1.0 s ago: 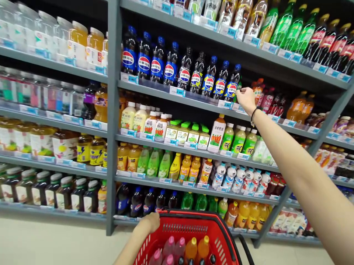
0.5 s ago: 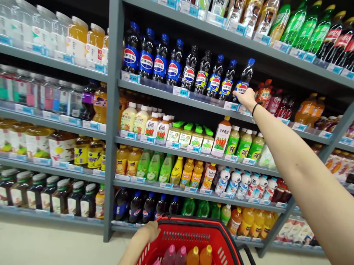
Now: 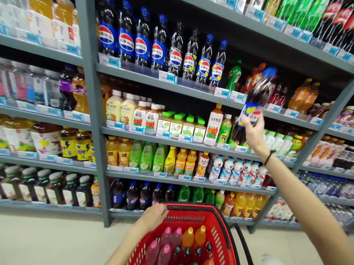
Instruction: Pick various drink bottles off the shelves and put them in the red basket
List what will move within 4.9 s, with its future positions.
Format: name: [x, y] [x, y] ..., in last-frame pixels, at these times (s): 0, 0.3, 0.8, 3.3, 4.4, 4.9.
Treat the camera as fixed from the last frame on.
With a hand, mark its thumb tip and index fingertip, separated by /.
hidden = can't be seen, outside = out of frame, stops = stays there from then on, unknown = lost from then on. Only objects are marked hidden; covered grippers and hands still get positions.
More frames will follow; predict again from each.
Pepsi bottle with blue cap and blue-yellow label: [218, 150] [206, 213] [196, 223] [185, 230] [186, 234] [185, 235]
left hand: [167, 209]/[167, 215] [195, 212]/[195, 204] [200, 220]/[194, 210] [188, 230]/[187, 214] [188, 232]/[189, 218] [187, 233]/[189, 218]

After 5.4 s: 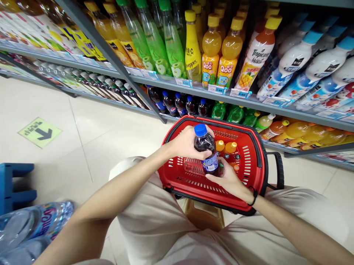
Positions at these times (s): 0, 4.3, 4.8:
left hand: [208, 153]/[213, 139] [199, 140]/[198, 136] [199, 137]/[200, 135]

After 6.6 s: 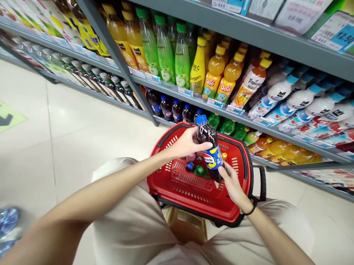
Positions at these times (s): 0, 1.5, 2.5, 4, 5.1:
Pepsi bottle with blue cap and blue-yellow label: [210, 149] [205, 156] [206, 158] [205, 159] [205, 156]
left hand: [214, 147]/[209, 136] [211, 157]/[207, 147] [211, 159]/[208, 147] [210, 159]/[208, 148] [213, 152]/[212, 140]
right hand: [217, 166]/[213, 164] [201, 178]/[208, 173] [200, 180]/[206, 173] [196, 185]/[202, 174] [199, 180]/[207, 172]

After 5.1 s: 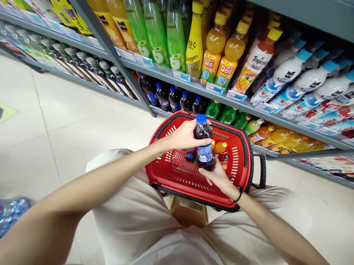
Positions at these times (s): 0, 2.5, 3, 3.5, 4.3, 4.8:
Pepsi bottle with blue cap and blue-yellow label: [204, 145] [181, 152] [181, 154] [174, 154] stops
left hand: [212, 140]/[211, 128] [182, 153]/[182, 147] [188, 151]/[186, 147] [192, 141]/[192, 139] [189, 141]/[191, 137] [189, 137]/[189, 133]
right hand: [198, 169]/[207, 161] [210, 182]/[210, 177] [208, 183]/[208, 178] [227, 151]/[224, 151] unknown

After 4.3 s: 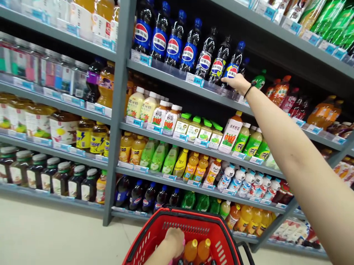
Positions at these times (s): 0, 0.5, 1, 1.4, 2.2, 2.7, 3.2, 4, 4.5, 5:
Pepsi bottle with blue cap and blue-yellow label: [233, 67] [273, 47] [246, 155] [208, 226] [204, 229] [204, 233] [206, 236] [205, 252] [202, 262] [201, 262]
left hand: [178, 249]/[178, 243] [178, 243]/[176, 236] [200, 224]/[199, 228] [212, 228]/[206, 216] [213, 234]/[203, 218] [213, 240]/[203, 221] [212, 233]/[205, 219] [211, 250]/[200, 231] unknown
right hand: [224, 78]/[227, 78] [244, 69]/[244, 69] [234, 169]/[234, 158] [201, 254]/[204, 235] outside/[205, 251] outside/[210, 249] outside/[202, 264] [206, 261]/outside outside outside

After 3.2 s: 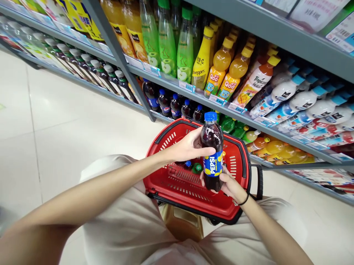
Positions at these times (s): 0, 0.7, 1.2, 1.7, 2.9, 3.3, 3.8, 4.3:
Pepsi bottle with blue cap and blue-yellow label: [212, 153] [209, 162] [207, 165] stops
left hand: [219, 154]/[217, 138] [216, 165]/[210, 145] unknown
right hand: [217, 176]/[206, 167] [211, 166]/[197, 181] [209, 168]/[198, 184] stops

